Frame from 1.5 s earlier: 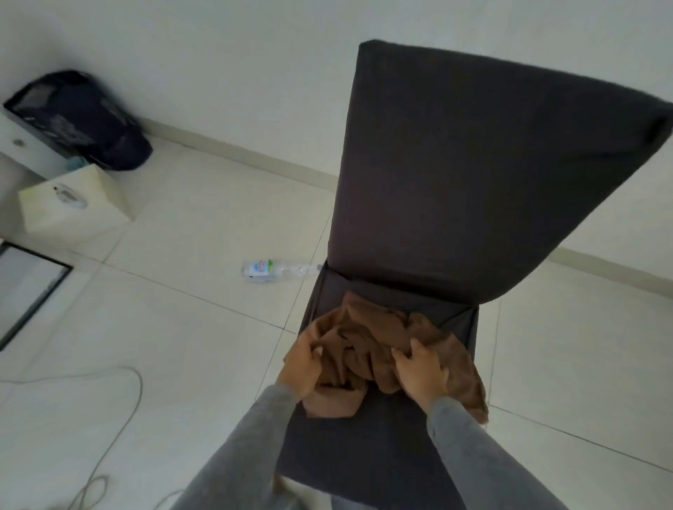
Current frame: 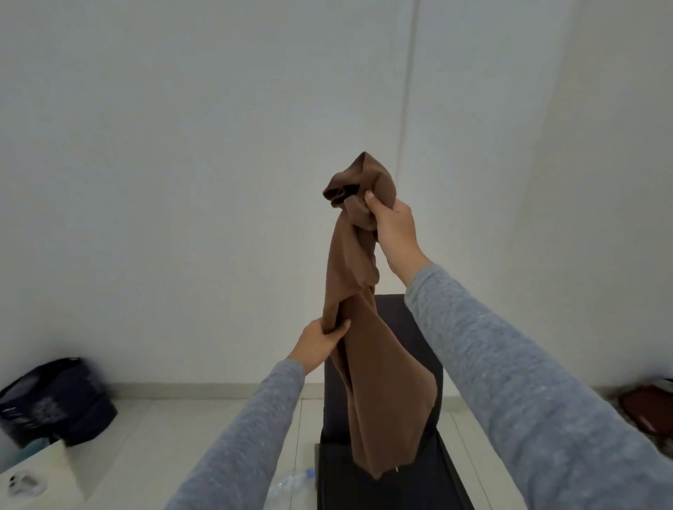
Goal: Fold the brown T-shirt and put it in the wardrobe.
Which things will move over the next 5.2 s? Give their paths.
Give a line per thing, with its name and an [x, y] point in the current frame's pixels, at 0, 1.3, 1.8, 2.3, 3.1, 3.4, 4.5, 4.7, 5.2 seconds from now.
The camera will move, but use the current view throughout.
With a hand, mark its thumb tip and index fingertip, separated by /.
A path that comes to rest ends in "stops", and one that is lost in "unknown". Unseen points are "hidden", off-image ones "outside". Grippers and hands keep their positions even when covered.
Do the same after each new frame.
brown T-shirt: [368, 336] [362, 363] [387, 363] [351, 359] [370, 360] [362, 363] [364, 399] [348, 387] [327, 417]
left hand: [355, 319]/[347, 317] [381, 279]/[357, 289] [298, 309]/[298, 316] [346, 234]/[363, 230] [348, 238]/[352, 241] [357, 309]/[334, 295] [318, 268]/[325, 268] [361, 255]/[356, 260] [330, 297]/[311, 275]
right hand: [367, 190]/[359, 197] [439, 231]/[429, 243] [493, 255]/[480, 262] [352, 307]/[356, 288] [340, 288]/[344, 272] [396, 260]/[395, 262] [433, 340]/[450, 328] [366, 335]/[370, 300] [358, 301]/[374, 312]

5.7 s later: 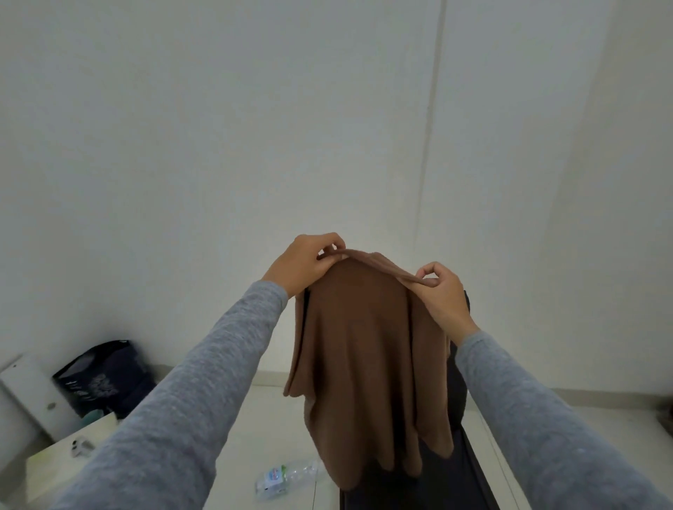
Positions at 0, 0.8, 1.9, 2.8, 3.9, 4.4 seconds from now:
brown T-shirt: [368, 363] [318, 353] [389, 404] outside outside [433, 486]
left hand: [343, 252]/[344, 255] [258, 231]/[267, 232] [303, 257]/[305, 255] outside [357, 485]/[358, 489] [357, 421]/[357, 428]
right hand: [397, 276]/[414, 283] [390, 333]/[388, 327] [519, 332]/[513, 335] outside outside [492, 424]/[490, 430]

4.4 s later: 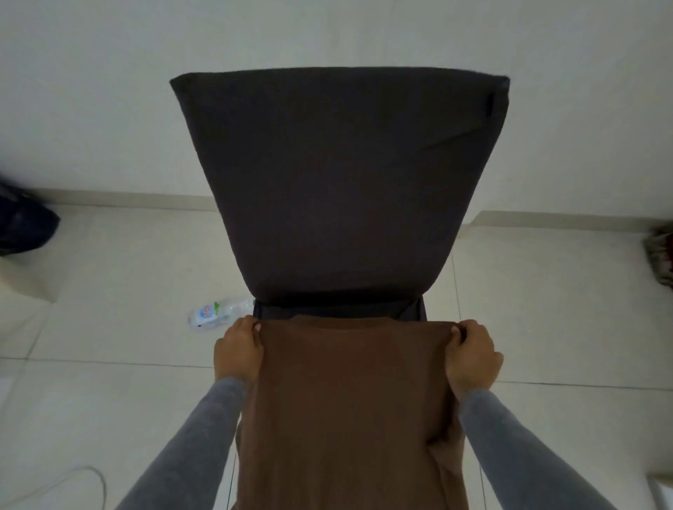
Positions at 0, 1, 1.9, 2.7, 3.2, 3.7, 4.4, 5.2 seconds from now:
brown T-shirt: [352, 415] [344, 406] [336, 417] [335, 414] [330, 414] [309, 427] [353, 421] [359, 413]
left hand: [252, 325]/[256, 329] [303, 384]/[313, 362] [298, 369]/[300, 363] [269, 376]/[266, 351] [253, 378]/[256, 355] [239, 352]/[243, 354] [330, 334]/[329, 338] [308, 331]/[298, 322]
right hand: [462, 328]/[457, 332] [398, 395]/[403, 400] [308, 485]/[338, 488] outside/[246, 504] outside outside outside outside

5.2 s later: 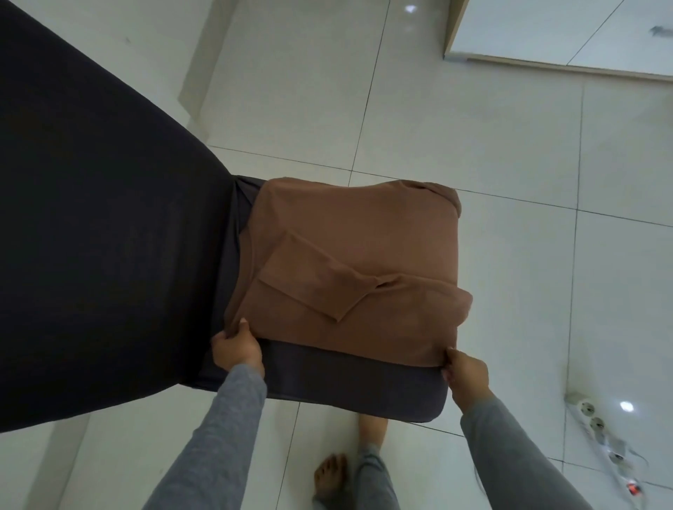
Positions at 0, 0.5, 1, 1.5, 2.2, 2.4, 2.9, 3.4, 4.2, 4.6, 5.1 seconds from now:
brown T-shirt: [352, 276] [352, 274] [358, 274] [358, 278] [358, 274] [361, 275] [362, 286] [362, 286] [371, 283] [361, 284] [362, 286]
left hand: [245, 320]/[234, 332] [249, 332]/[228, 311] [288, 294]/[277, 251] [293, 243]/[299, 231] [285, 270]/[281, 256] [289, 272]/[289, 259] [289, 231]/[294, 210] [391, 181]/[389, 174] [389, 178]/[390, 166] [336, 154]/[338, 155] [322, 165]/[335, 150]
right hand: [446, 354]/[447, 367] [455, 343]/[458, 340] [342, 296]/[352, 307] [364, 244]/[381, 243] [380, 286]/[376, 298] [366, 271]/[367, 288] [388, 262]/[398, 253] [431, 191]/[435, 181] [445, 204]/[439, 199] [473, 222]/[466, 222] [501, 247]/[503, 230]

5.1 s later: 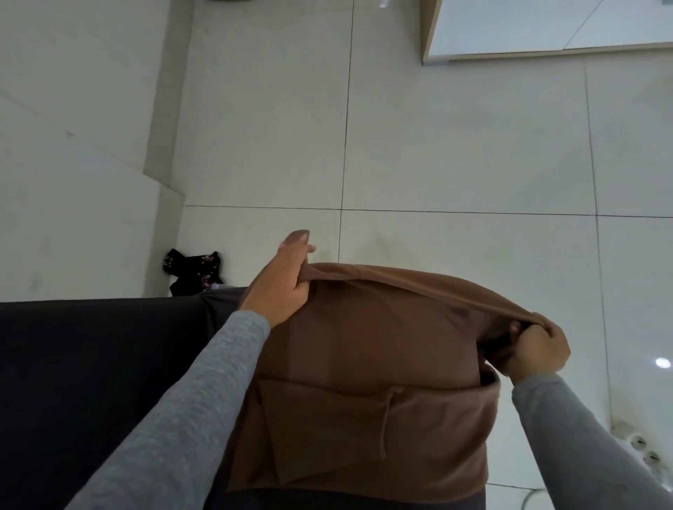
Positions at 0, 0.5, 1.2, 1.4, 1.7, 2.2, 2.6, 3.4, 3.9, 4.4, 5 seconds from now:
brown T-shirt: [370, 379] [368, 400] [362, 392] [365, 395] [361, 399] [357, 404] [356, 404] [352, 414] [344, 425] [344, 421] [361, 414]
left hand: [301, 275]/[313, 252] [299, 390]/[296, 358] [262, 359]/[244, 367] [251, 364]/[247, 375] [261, 401]/[255, 398] [245, 416]/[259, 409] [285, 450]/[288, 439] [264, 469]/[271, 455] [248, 437]/[251, 434] [278, 388]/[274, 356] [287, 408]/[283, 366]
right hand: [526, 340]/[525, 313] [561, 406]/[555, 376] [427, 399]/[426, 402] [431, 406]/[430, 405] [429, 407]/[423, 403] [321, 424]/[323, 438] [311, 436]/[330, 423] [347, 443]/[345, 436] [354, 435]/[347, 461] [376, 399]/[376, 390] [470, 392]/[466, 388]

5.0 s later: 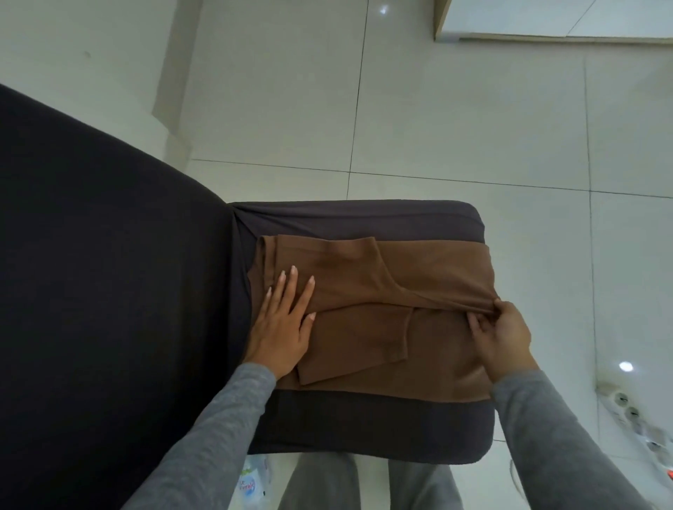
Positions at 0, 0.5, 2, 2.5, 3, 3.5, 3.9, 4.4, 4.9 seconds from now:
brown T-shirt: [384, 319] [393, 317] [430, 316] [395, 317] [357, 319] [362, 309] [355, 309] stops
left hand: [311, 313]/[306, 276] [371, 305]/[359, 277] [563, 284]/[548, 276] unknown
right hand: [489, 300]/[485, 296] [515, 350]/[510, 343] unknown

